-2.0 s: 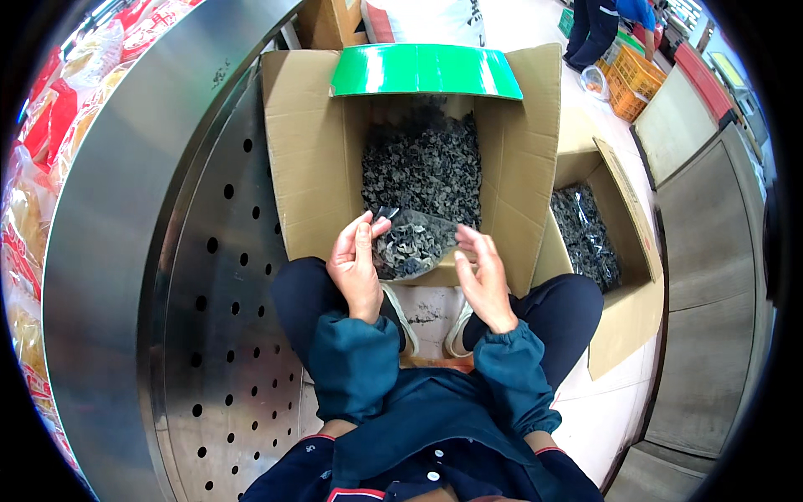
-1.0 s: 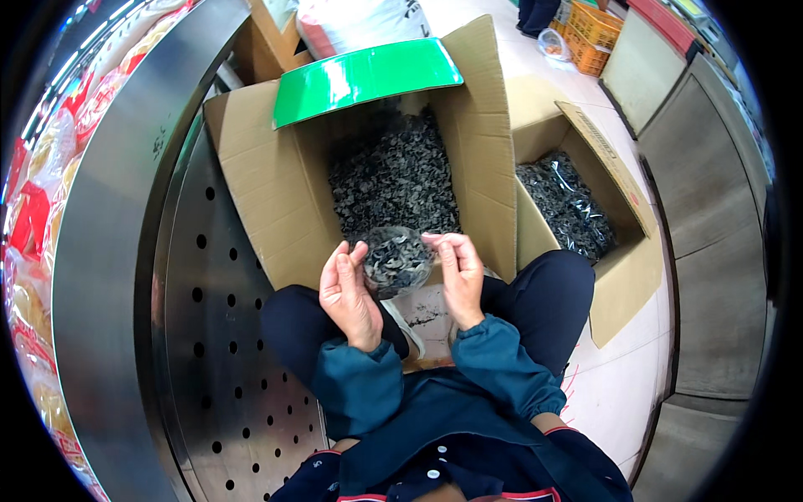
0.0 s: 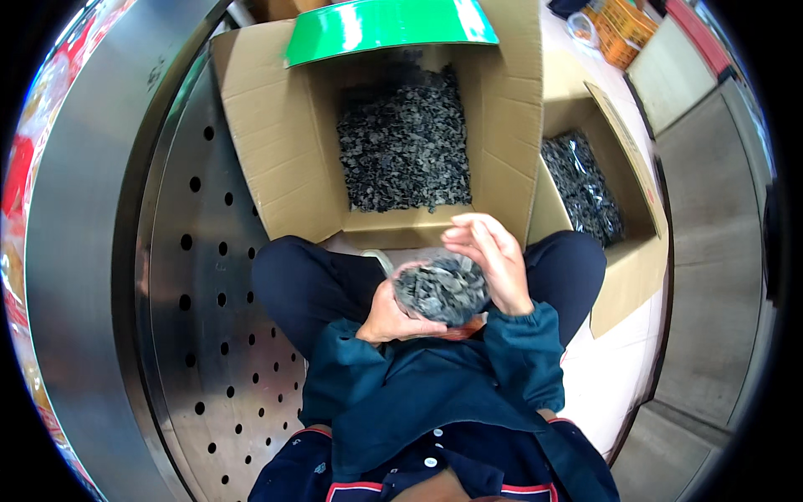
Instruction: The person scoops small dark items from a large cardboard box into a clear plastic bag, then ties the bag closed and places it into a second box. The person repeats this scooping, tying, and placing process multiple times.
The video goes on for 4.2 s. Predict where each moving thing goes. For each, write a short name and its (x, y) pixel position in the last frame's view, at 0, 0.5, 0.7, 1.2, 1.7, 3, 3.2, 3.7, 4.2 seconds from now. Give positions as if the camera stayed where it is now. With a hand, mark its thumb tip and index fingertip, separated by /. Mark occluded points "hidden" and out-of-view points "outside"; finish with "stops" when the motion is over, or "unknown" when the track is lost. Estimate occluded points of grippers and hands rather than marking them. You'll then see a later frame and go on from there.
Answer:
clear plastic bag filled with dried black fungus: (440, 289) (415, 275) (425, 269) (425, 275) (423, 317) (416, 321) (411, 321) (410, 286) (396, 237)
left hand: (442, 331)/(429, 269) (441, 302)/(408, 252) (440, 300)/(412, 247) (397, 279)/(396, 268) (391, 331)/(397, 321) (392, 357)/(392, 359) (390, 361)/(390, 371) (379, 350)/(388, 345) (371, 245)/(373, 225)
right hand: (477, 226)/(456, 224) (454, 265)/(450, 256) (482, 245)/(474, 247) (480, 255)/(473, 257) (477, 309)/(473, 307) (458, 342)/(457, 343) (453, 344)/(450, 355) (455, 338)/(460, 345) (438, 303)/(444, 269)

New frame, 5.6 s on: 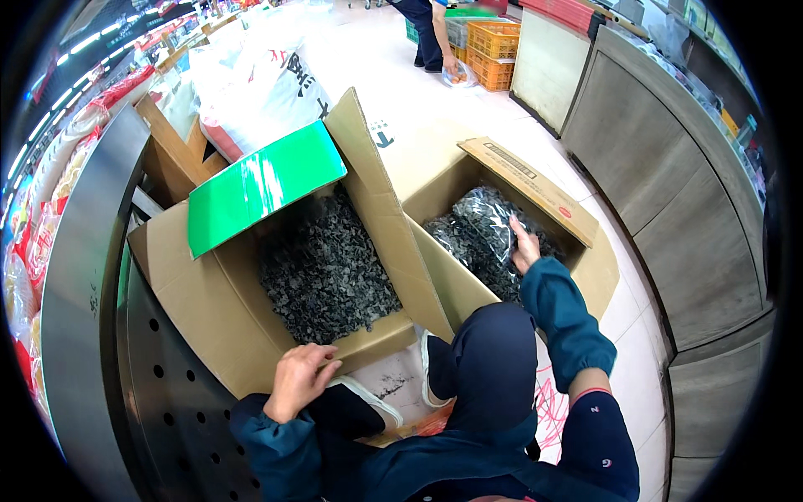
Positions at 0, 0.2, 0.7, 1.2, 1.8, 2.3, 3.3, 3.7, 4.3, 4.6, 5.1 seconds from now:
clear plastic bag filled with dried black fungus: (487, 222) (479, 225) (481, 217) (464, 230) stops
clear plastic bag with red strip: hidden hidden hidden hidden (353, 371) (353, 376) (333, 267) (330, 284) (296, 313) (329, 353) (314, 304)
clear plastic bag with red strip: hidden hidden hidden hidden hidden hidden (287, 286) (294, 295) (353, 326) (283, 265) (250, 248)
left hand: (336, 364)/(333, 352) (346, 360)/(341, 349) (357, 377)/(350, 356) (349, 321)/(341, 308) (336, 234)/(333, 231) (305, 208)/(298, 199) (288, 284)/(287, 269) (307, 287)/(299, 294) (271, 313)/(271, 320) (311, 355)/(308, 358) (294, 318)/(294, 320)
right hand: (512, 217)/(507, 217) (495, 224)/(521, 209) (485, 237)/(489, 206) (363, 327)/(368, 317) (382, 369)/(384, 366) (381, 369)/(383, 357) (340, 266)/(342, 260) (344, 276)/(348, 271) (375, 302)/(376, 308) (328, 224)/(324, 226) (313, 234)/(311, 243)

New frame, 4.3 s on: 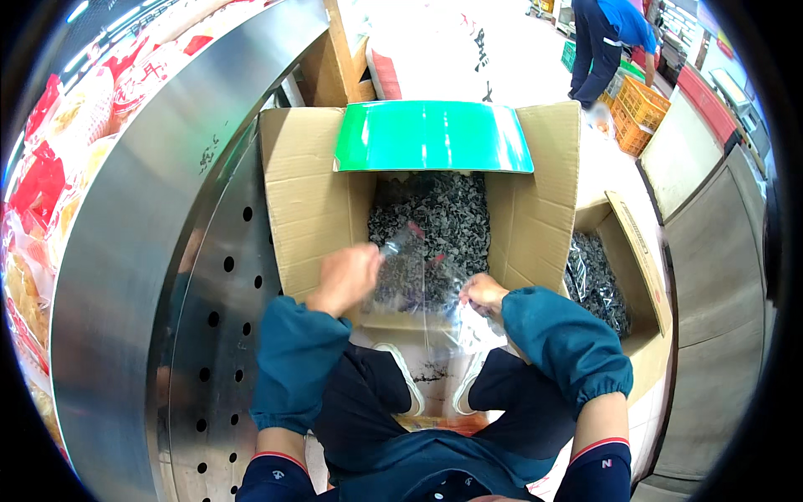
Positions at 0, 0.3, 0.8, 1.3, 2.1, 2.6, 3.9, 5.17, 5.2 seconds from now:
clear plastic bag with red strip: (404, 270) (408, 320) (429, 270) (424, 255) (406, 270) (424, 279) (427, 273) (383, 268) (383, 269)
clear plastic bag with red strip: (462, 307) (420, 219) (386, 184) stops
left hand: (380, 258)/(373, 264) (390, 316)/(383, 317) (401, 274)/(397, 276) (397, 248)/(398, 257) (408, 247)/(420, 241) (424, 279)/(427, 279) (425, 268)/(441, 234) (367, 272)/(377, 252) (368, 273)/(378, 251)
right hand: (463, 292)/(461, 297) (455, 200)/(449, 199) (437, 201)/(428, 209) (454, 251)/(448, 245) (410, 268)/(428, 245) (425, 278)/(430, 249) (418, 265)/(419, 259) (422, 273)/(429, 247) (425, 274)/(433, 249)

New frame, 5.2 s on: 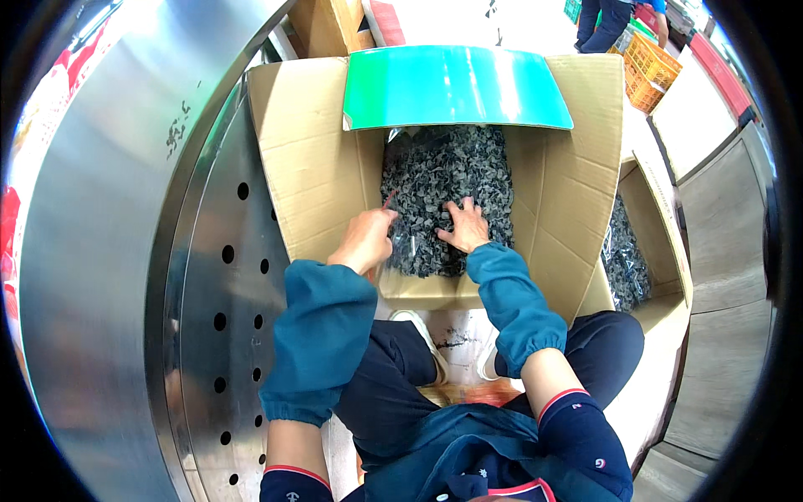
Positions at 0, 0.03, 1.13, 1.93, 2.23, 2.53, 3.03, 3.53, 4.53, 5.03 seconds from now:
clear plastic bag with red strip: (401, 232) (402, 233) (429, 219) (404, 218) (413, 223) (421, 224) (419, 233) (430, 236) (425, 229) (426, 230)
left hand: (385, 238)/(394, 214) (386, 239)/(394, 214) (429, 222)/(415, 186) (387, 220)/(392, 181) (394, 225)/(398, 185) (403, 231)/(407, 189) (403, 238)/(415, 204) (423, 235)/(422, 208) (411, 234)/(408, 193) (415, 236)/(412, 192)
right hand: (441, 233)/(447, 204) (444, 234)/(450, 206) (443, 187)/(440, 173) (432, 257)/(431, 228) (442, 271)/(429, 242) (467, 251)/(472, 223) (476, 223)/(485, 211) (424, 226)/(422, 203) (458, 267)/(494, 237) (458, 252)/(476, 234)

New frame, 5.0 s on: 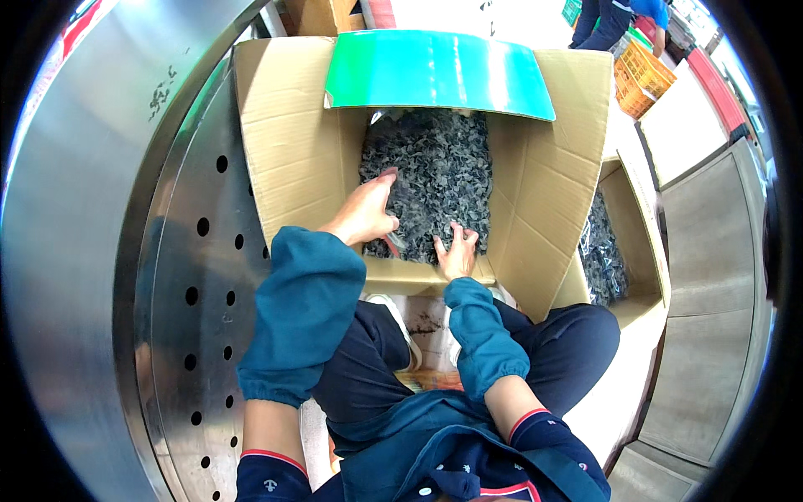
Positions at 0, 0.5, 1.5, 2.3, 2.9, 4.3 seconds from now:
right hand: (435, 239)/(454, 222) (452, 195)/(459, 184) (420, 261)/(440, 219) (434, 258)/(441, 228) (442, 253)/(448, 229) (407, 167)/(402, 177)

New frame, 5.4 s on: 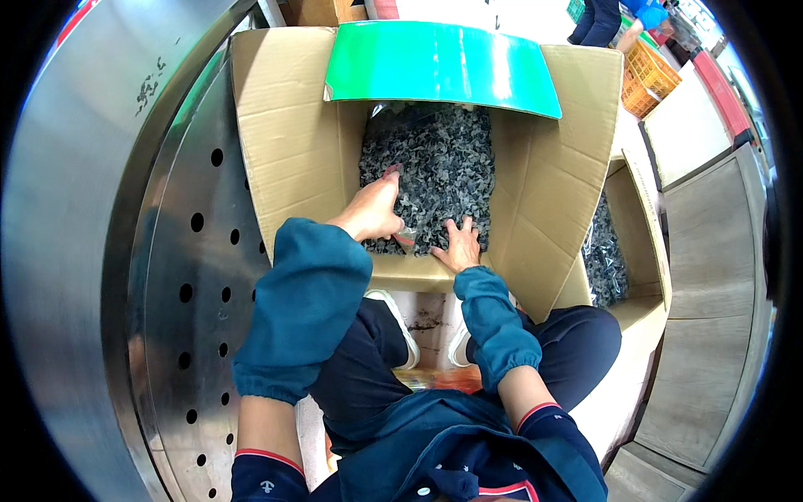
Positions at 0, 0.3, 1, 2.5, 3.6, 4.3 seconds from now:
clear plastic bag with red strip: (413, 210) (413, 210) (413, 216) (424, 222) (405, 208) (407, 217)
left hand: (394, 223)/(392, 176) (394, 226)/(394, 178) (400, 223)/(398, 179) (401, 232)/(421, 175) (385, 216)/(386, 166) (391, 230)/(396, 187)
right hand: (438, 250)/(447, 224) (442, 243)/(451, 225) (406, 196)/(404, 183) (452, 217)/(421, 214) (413, 248)/(408, 230) (428, 251)/(437, 226)

